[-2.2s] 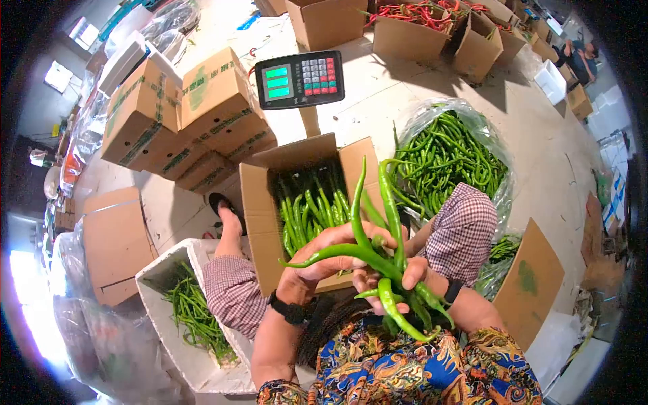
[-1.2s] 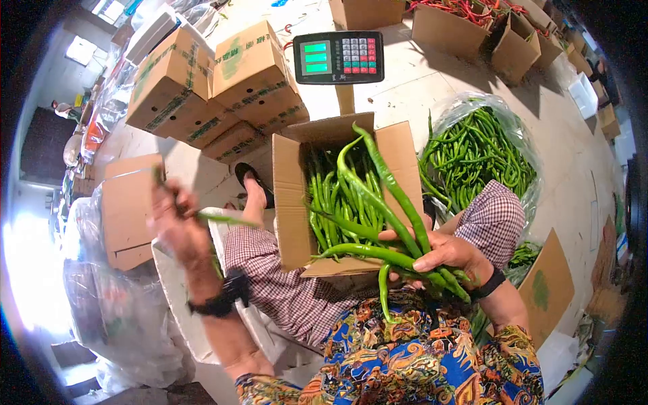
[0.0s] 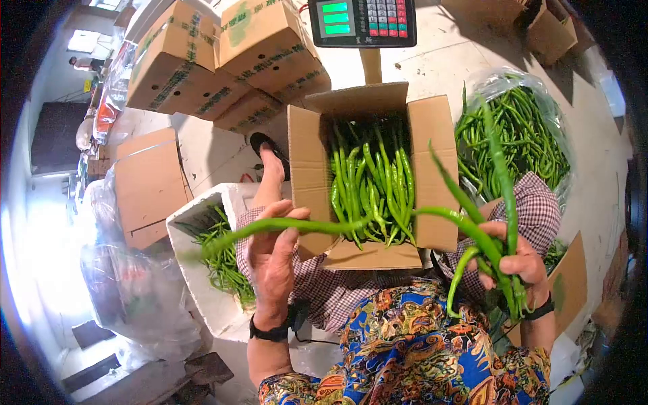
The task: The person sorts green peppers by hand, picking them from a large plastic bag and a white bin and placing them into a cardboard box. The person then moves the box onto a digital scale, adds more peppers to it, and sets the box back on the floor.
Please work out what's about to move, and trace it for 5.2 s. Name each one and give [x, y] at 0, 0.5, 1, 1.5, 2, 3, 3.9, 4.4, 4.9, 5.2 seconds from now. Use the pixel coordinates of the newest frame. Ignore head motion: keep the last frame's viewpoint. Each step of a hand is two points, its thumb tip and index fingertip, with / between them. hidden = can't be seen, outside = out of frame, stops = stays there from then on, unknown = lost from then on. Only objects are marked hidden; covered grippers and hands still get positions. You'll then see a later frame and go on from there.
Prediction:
bunch of green peppers: [496, 243] [481, 217] [479, 211] [480, 214] [481, 214] [495, 203] [495, 196] [487, 192] [485, 180] [483, 179]
long green pepper with hooked stem: [278, 224] [284, 212] [297, 200] [314, 173] [327, 177] [334, 175] stops
long curved green pepper: [468, 227] [459, 201] [459, 195] [459, 200] [459, 199] [418, 230] [346, 180] [354, 173] [348, 172] [348, 172]
curled green pepper: [466, 258] [454, 226] [453, 214] [455, 216] [455, 217] [469, 189] [472, 193] [463, 182] [463, 178] [460, 177]
left hand: [295, 229]/[286, 205] [301, 219]/[296, 199] [306, 205]/[304, 195] [322, 193]/[317, 179] [336, 199]/[323, 171] [362, 218]/[374, 203] [349, 195]/[341, 195] [358, 201]/[345, 192] [381, 204]/[399, 190] [378, 206]/[388, 189]
right hand: [507, 265]/[477, 228] [490, 229]/[465, 200] [484, 218]/[464, 196] [485, 220]/[464, 199] [487, 225]/[464, 199] [485, 206]/[478, 184] [489, 213]/[479, 188] [478, 212]/[472, 182] [479, 202]/[473, 179] [476, 198]/[473, 178]

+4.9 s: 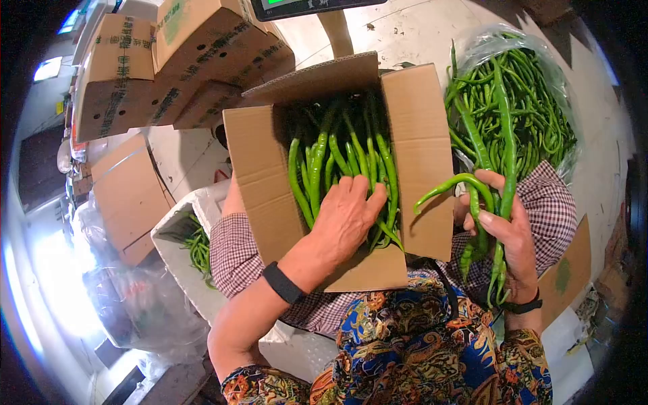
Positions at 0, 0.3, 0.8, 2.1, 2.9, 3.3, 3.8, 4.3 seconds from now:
bunch of green peppers: [492, 182] [489, 179] [495, 180] [453, 236] [442, 236] [488, 201] [403, 187] [448, 142]
curled green pepper: [464, 178] [459, 175] [466, 176] [408, 230] [423, 264] [321, 240] [384, 241] [380, 206]
left hand: [361, 206]/[382, 187] [358, 209]/[368, 187] [379, 184]/[380, 177] [167, 253]/[172, 244] [404, 290]/[434, 290] [266, 245]/[253, 208] [345, 198]/[350, 176] [335, 195]/[341, 182]
right hand: [485, 215]/[476, 176] [481, 209]/[474, 173] [489, 211]/[480, 172] [447, 271]/[426, 200] [432, 223]/[418, 186] [470, 227]/[478, 157] [398, 235]/[385, 195] [424, 154]/[420, 155]

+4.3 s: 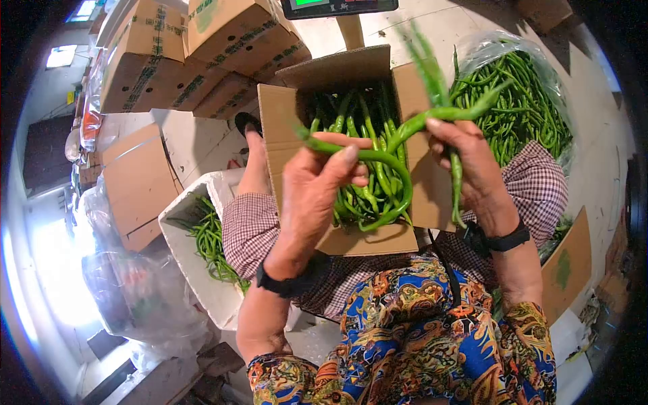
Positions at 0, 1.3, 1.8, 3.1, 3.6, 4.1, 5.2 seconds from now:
bunch of green peppers: [446, 116] [448, 130] [452, 130] [450, 134] [459, 127] [447, 129] [386, 142]
curled green pepper: [390, 162] [335, 197] [352, 192] [368, 193] [361, 180] [355, 167] hidden
left hand: [351, 149]/[356, 142] [332, 160]/[336, 149] [359, 165]/[356, 158] [364, 225]/[358, 189] [369, 221]/[353, 211] [360, 197]/[346, 187] [394, 156]/[381, 150]
right hand: [426, 125]/[423, 128] [434, 142]/[421, 133] [436, 146]/[425, 134] [434, 146]/[423, 135] [443, 145]/[432, 133] [437, 149]/[420, 134] [380, 208]/[390, 158]

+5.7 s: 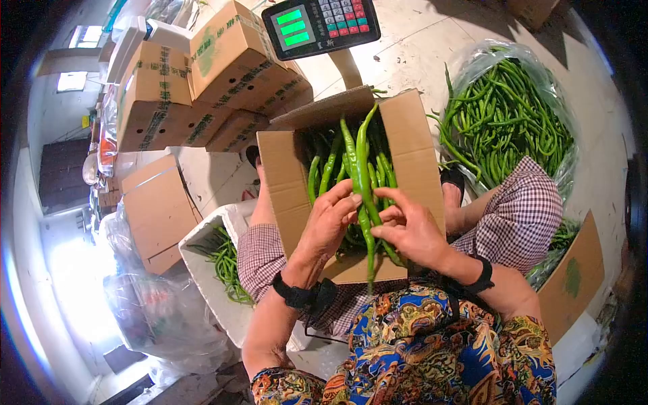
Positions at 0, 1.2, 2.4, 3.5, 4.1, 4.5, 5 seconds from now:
bunch of green peppers: [362, 187] [371, 206] hidden hidden hidden hidden hidden
left hand: [357, 195]/[367, 186] [366, 201]/[352, 181] [385, 183]/[381, 155] [371, 220]/[373, 209] [390, 205]/[389, 194] [390, 195]/[392, 184] [390, 201]/[390, 189]
right hand: [376, 229]/[376, 194] [395, 213]/[392, 191] [552, 259]/[542, 229] [547, 187]/[546, 192] [510, 83]/[522, 81] [503, 90]/[515, 76] [507, 86]/[512, 80]

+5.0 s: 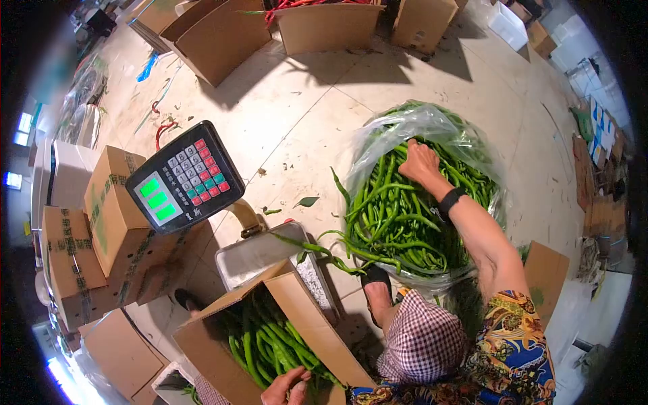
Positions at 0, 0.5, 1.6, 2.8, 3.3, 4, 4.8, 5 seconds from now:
handful of green peppers: [415, 157] [428, 176] [482, 219] outside outside [409, 363] [395, 344] [400, 343]
left hand: [302, 384]/[300, 371] [302, 397]/[300, 383] outside/[305, 398] outside outside/[369, 391] [387, 397]/[373, 370] [361, 361]/[367, 346] [362, 364]/[372, 359]
right hand: [409, 165]/[414, 150] [426, 189]/[439, 174] [479, 227]/[480, 212] outside/[380, 391] outside/[372, 402] [385, 391]/[373, 359] [373, 372]/[370, 343] [386, 365]/[382, 346]

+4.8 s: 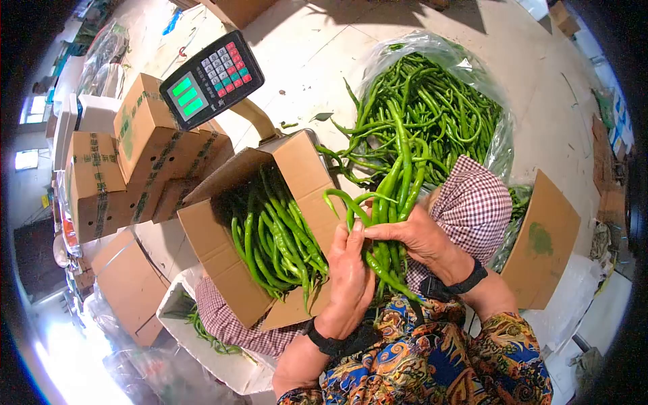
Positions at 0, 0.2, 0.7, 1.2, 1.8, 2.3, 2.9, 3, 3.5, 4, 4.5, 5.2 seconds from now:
handful of green peppers: [395, 208] [399, 203] [401, 207] [399, 210] [387, 215] [384, 212] [380, 216] [378, 218] [371, 221] [371, 220] [372, 223] [375, 228]
hook-shaped green pepper: [371, 258] [379, 262] [366, 255] [345, 259] [250, 229] [242, 222] [234, 234] [229, 233] [226, 279] [261, 266] [249, 267] [255, 258]
left hand: [359, 223]/[366, 210] [359, 224]/[371, 222] [333, 225]/[352, 220] [333, 226]/[353, 229] [235, 212]/[243, 210] [229, 207]/[236, 208] [215, 208]/[222, 213] [221, 219]/[226, 222] [246, 312]/[248, 298] [274, 308]/[281, 295] [262, 313]/[263, 295] [282, 296]/[288, 281]
right hand: [370, 230]/[369, 202] [384, 219]/[380, 201] [386, 219]/[372, 199] [390, 221]/[377, 206] [374, 222]/[365, 209] [369, 222]/[365, 208] [364, 228]/[361, 204] [363, 227]/[360, 207] [359, 230]/[360, 228] [358, 233]/[356, 226] [357, 239]/[356, 225] [355, 246]/[353, 219]

